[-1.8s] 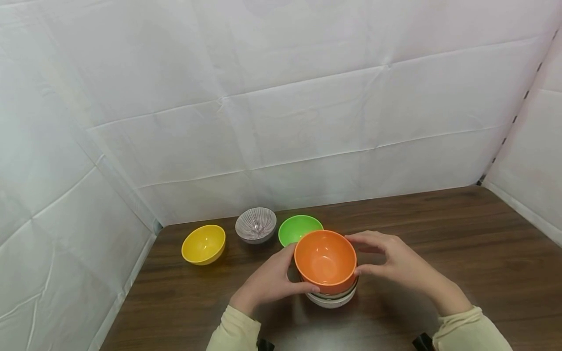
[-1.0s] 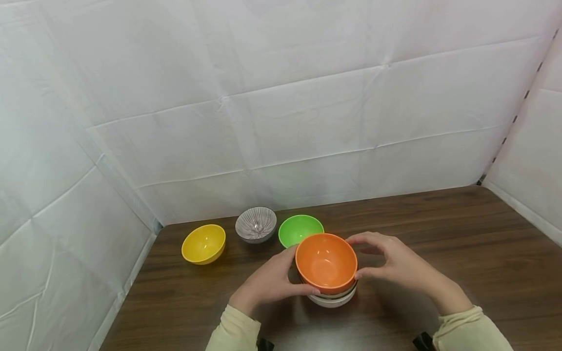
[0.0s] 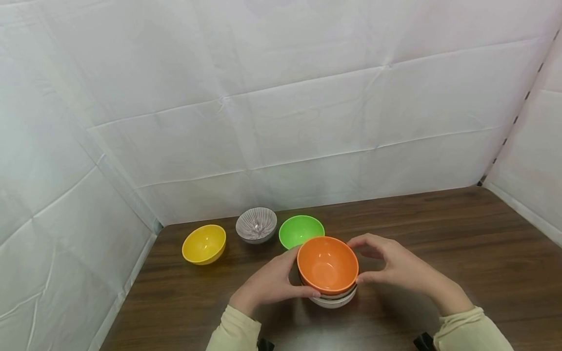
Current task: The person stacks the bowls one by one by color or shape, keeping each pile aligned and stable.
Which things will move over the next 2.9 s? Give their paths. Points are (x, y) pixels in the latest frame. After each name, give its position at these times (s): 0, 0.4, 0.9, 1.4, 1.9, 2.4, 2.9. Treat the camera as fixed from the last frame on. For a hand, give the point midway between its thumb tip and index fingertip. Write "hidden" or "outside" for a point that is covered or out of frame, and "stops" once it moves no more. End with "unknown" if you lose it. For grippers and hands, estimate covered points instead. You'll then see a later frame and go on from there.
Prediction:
left hand: (320, 264) (320, 264) (318, 263) (315, 262) (310, 261) (299, 255) (282, 245)

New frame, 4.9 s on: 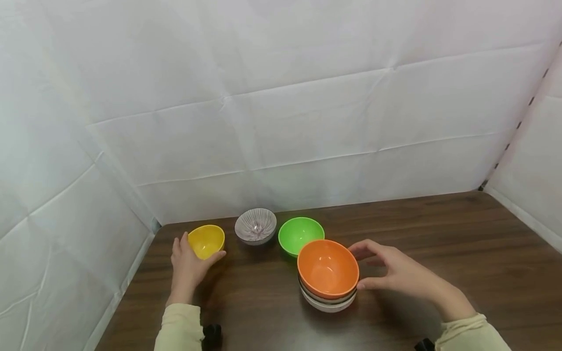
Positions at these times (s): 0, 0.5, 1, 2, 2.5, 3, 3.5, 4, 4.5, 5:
yellow bowl: (205, 244) (206, 243) (206, 243) (205, 241) (208, 239) (212, 239) (215, 236) (220, 234) (226, 236) (234, 240)
left hand: (208, 240) (207, 240) (208, 240) (207, 238) (209, 237) (214, 236) (217, 233) (222, 231) (229, 233) (236, 236)

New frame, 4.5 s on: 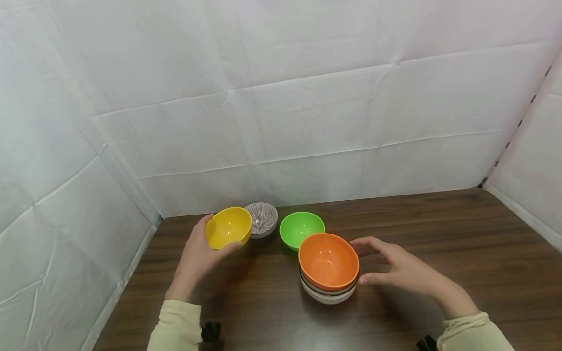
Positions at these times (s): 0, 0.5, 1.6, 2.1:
yellow bowl: (228, 229) (235, 233) (252, 236) (257, 236)
left hand: (231, 227) (238, 230) (253, 232) (258, 232)

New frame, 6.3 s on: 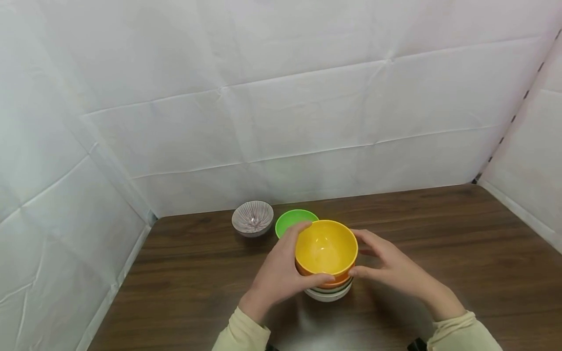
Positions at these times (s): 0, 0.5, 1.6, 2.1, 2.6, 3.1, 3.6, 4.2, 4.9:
left hand: (325, 246) (325, 248) (323, 250) (324, 250) (319, 250) (309, 248) (304, 246) (294, 242) (267, 227)

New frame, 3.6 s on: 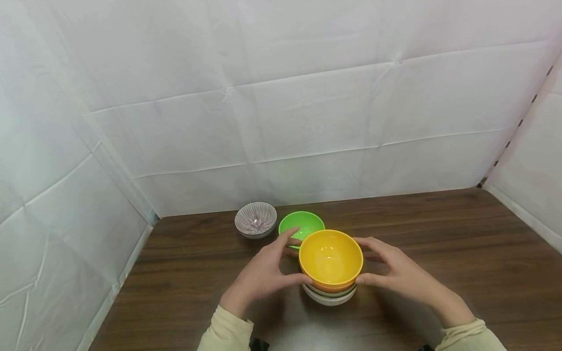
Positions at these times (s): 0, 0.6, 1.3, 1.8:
left hand: (308, 248) (298, 245) (271, 229) (261, 228)

